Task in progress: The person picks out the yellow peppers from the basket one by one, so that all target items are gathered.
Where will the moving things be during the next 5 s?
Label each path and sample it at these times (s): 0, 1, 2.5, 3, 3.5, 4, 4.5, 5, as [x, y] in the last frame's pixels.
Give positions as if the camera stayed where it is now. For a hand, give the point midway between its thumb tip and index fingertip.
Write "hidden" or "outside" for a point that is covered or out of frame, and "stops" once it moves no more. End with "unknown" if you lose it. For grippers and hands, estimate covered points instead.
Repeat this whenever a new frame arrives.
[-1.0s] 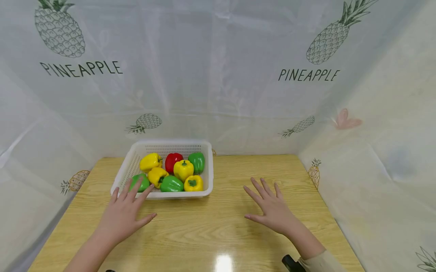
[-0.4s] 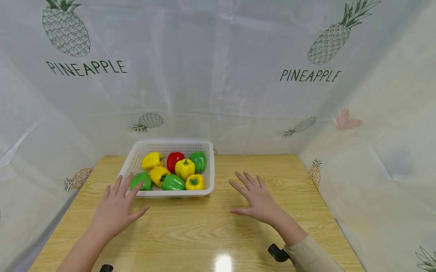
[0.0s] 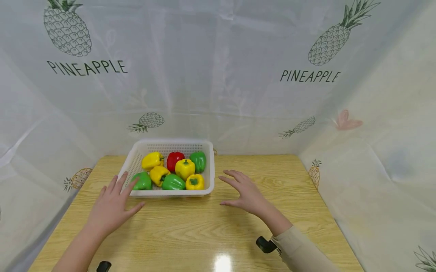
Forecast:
left hand: [138, 194] [125, 193] [121, 191] stops
right hand: [221, 193] [199, 185] [190, 182] [190, 183] [193, 183] [195, 184] [194, 182] [194, 177]

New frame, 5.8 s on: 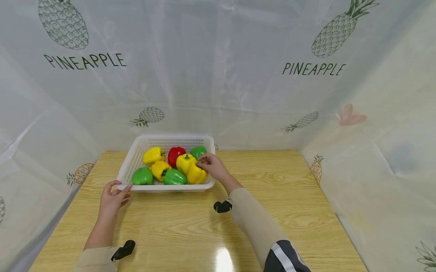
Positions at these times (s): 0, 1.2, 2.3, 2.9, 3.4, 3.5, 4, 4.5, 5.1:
yellow bell pepper: [197, 174] [209, 160] [228, 169] [230, 179] stops
right hand: [198, 164] [215, 151] [233, 159] [230, 169] [228, 173] [228, 174] [225, 173] [226, 179] [228, 181]

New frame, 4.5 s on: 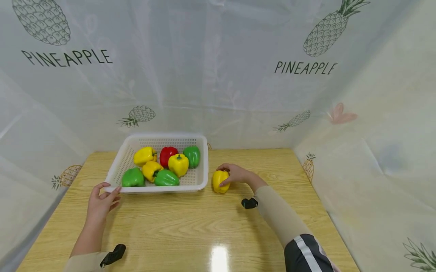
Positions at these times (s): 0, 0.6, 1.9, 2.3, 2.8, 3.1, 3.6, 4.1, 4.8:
yellow bell pepper: [220, 181] [221, 181] [219, 169] [219, 167] [219, 162] stops
right hand: [218, 179] [221, 181] [220, 169] [220, 166] [219, 162] [219, 160] [219, 159] [219, 160] [214, 153]

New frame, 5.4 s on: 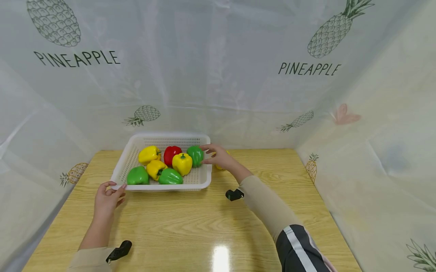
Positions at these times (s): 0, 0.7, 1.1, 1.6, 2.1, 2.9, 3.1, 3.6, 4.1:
right hand: [200, 155] [184, 162] [180, 162] [178, 163] [176, 164] [178, 166] [178, 165] [181, 160] [184, 154]

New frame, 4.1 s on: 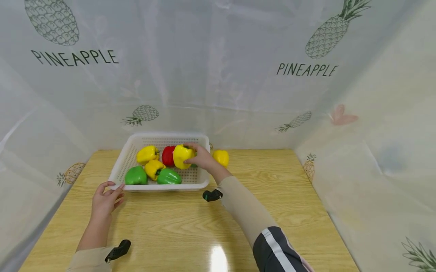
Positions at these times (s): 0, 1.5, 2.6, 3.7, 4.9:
yellow bell pepper: [183, 156] [219, 156] [233, 164] [238, 170] [239, 168]
right hand: [182, 154] [217, 151] [233, 159] [239, 165] [243, 164]

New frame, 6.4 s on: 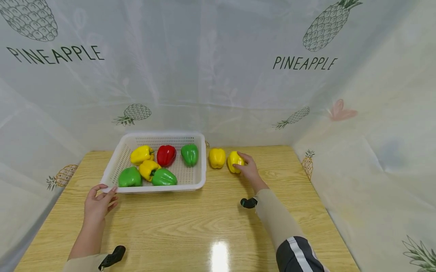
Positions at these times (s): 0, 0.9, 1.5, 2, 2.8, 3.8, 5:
right hand: [237, 160] [237, 156] [237, 156] [237, 156] [229, 147] [187, 151] [147, 173]

